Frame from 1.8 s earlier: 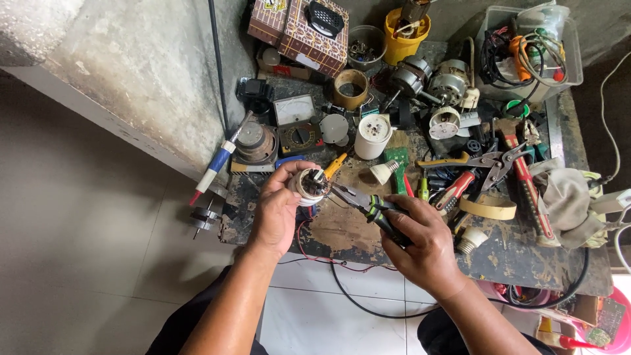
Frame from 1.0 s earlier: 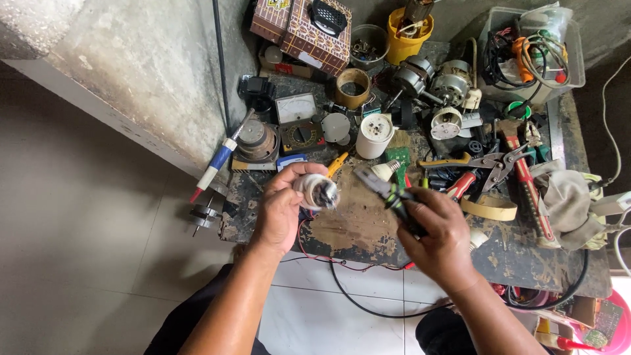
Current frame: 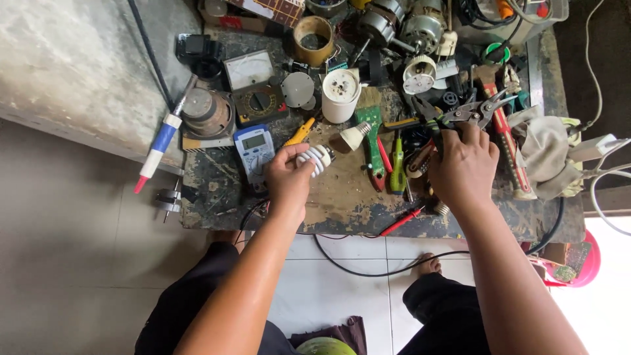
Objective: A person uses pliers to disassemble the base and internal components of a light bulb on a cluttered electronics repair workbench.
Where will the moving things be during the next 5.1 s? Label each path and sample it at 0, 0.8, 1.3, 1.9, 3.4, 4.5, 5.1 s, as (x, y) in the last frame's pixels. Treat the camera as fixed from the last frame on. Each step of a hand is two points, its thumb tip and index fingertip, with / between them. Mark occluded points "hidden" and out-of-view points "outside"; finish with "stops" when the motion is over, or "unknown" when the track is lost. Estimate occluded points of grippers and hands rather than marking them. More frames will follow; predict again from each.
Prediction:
cream conical bulb housing with screw base: (354, 136) (354, 136) (352, 127) (340, 155) (339, 174) (343, 170) (335, 168)
left hand: (317, 164)/(310, 147) (320, 160)/(307, 138) (319, 154)/(313, 134) (338, 174)/(335, 131) (338, 185)/(345, 158) (344, 184)/(332, 156) (340, 192)/(325, 151)
right hand: (435, 158)/(446, 140) (382, 152)/(387, 128) (354, 147)/(357, 114) (347, 169)/(336, 132) (341, 171)/(342, 164) (360, 182)/(363, 156) (333, 182)/(338, 160)

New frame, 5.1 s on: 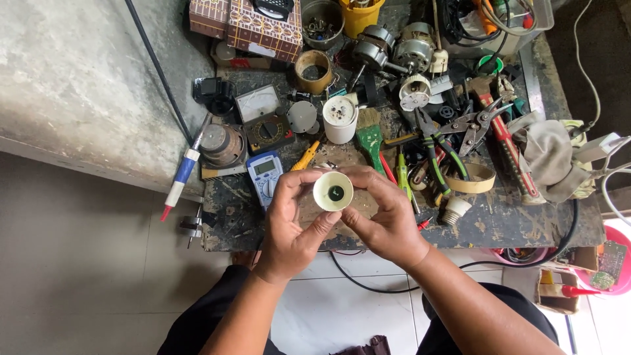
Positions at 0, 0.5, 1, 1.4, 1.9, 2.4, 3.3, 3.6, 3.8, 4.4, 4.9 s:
cream conical bulb housing with screw base: (333, 191) (337, 200) (335, 204) (337, 206) (338, 205) (347, 210) (336, 199) (328, 191) stops
left hand: (339, 213)/(323, 177) (350, 226)/(327, 182) (348, 224)/(331, 183) (343, 224)/(339, 188) (334, 224)/(342, 188) (341, 226)/(349, 196) (343, 221)/(331, 178) (334, 211)/(323, 173) (328, 203)/(320, 172) (323, 195)/(321, 174) (320, 191)/(318, 176)
right hand: (334, 204)/(336, 184) (338, 210)/(346, 188) (338, 209)/(343, 187) (339, 206)/(347, 188) (341, 204)/(355, 188) (344, 206)/(358, 191) (340, 209)/(347, 189) (335, 208)/(343, 188) (333, 207)/(342, 186) (335, 207)/(341, 188) (334, 207)/(337, 186)

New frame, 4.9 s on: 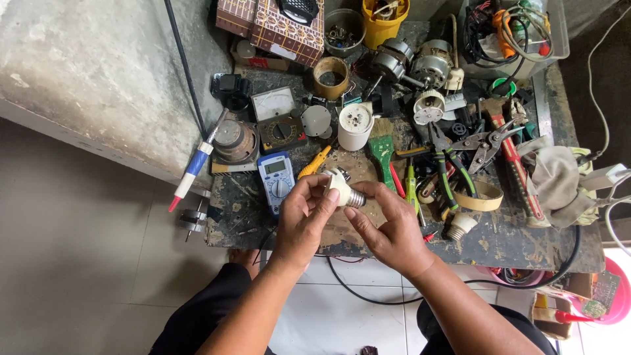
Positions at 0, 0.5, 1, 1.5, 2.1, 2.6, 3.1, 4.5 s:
cream conical bulb housing with screw base: (343, 192) (339, 190) (357, 210) (357, 209) (360, 204) (348, 194) (353, 218) (328, 192)
left hand: (338, 193)/(334, 178) (335, 192)/(327, 178) (362, 226)/(361, 187) (372, 229)/(357, 187) (373, 222)/(355, 183) (360, 207)/(347, 177) (356, 223)/(350, 204) (316, 176)/(321, 185)
right hand: (348, 210)/(353, 190) (350, 205)/(349, 186) (347, 215)/(344, 190) (348, 222)/(346, 209) (348, 218)/(347, 213) (347, 211)/(351, 209) (335, 230)/(351, 233) (424, 181)/(442, 168)

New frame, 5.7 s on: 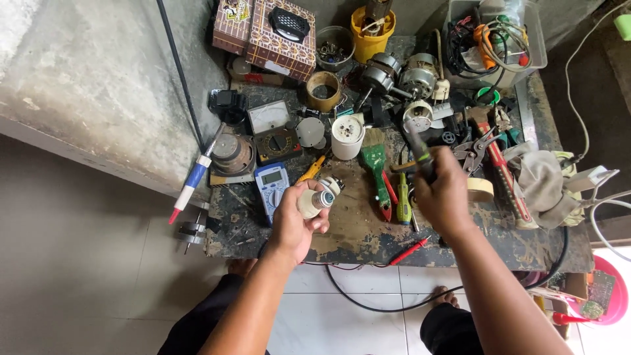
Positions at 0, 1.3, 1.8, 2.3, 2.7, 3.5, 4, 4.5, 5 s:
green and black handled pliers: (423, 160) (323, 216) (316, 222) (312, 227) (311, 230) (309, 235) (318, 226) (333, 220) (332, 220)
cream conical bulb housing with screw base: (314, 202) (295, 197) (295, 200) (294, 198) (294, 202) (303, 208) (300, 203) (308, 204) (310, 200)
left hand: (302, 184)/(322, 192) (274, 182)/(296, 185) (275, 185)/(298, 189) (274, 187)/(291, 193) (273, 192)/(291, 199) (287, 193)/(304, 203) (292, 186)/(306, 190) (294, 187)/(311, 191) (296, 181)/(309, 186)
right hand: (419, 176)/(427, 164) (348, 242)/(325, 208) (345, 257)/(325, 213) (339, 260)/(328, 216) (338, 266)/(327, 205) (338, 253)/(333, 205) (346, 250)/(336, 191) (352, 241)/(343, 191) (350, 238)/(340, 191)

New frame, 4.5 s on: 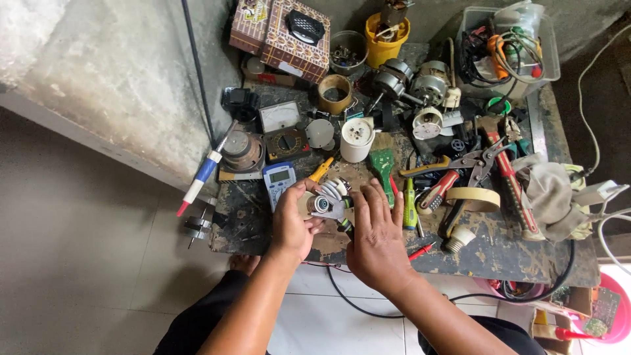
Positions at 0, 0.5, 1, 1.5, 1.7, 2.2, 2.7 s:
green and black handled pliers: (344, 219) (345, 218) (361, 206) (370, 219) (369, 222) (341, 209) (362, 216)
cream conical bulb housing with screw base: (317, 204) (318, 200) (348, 175) (395, 194) (395, 200) (351, 174) (387, 196)
left hand: (303, 186)/(320, 192) (306, 181)/(318, 186) (355, 225)/(346, 184) (360, 255)/(374, 205) (357, 260)/(387, 249) (359, 244)/(367, 230) (369, 251)/(355, 223)
right hand: (358, 243)/(352, 193) (356, 240)/(349, 193) (341, 228)/(337, 212) (357, 231)/(351, 183) (360, 237)/(351, 179) (346, 224)/(345, 193) (391, 166)/(383, 186)

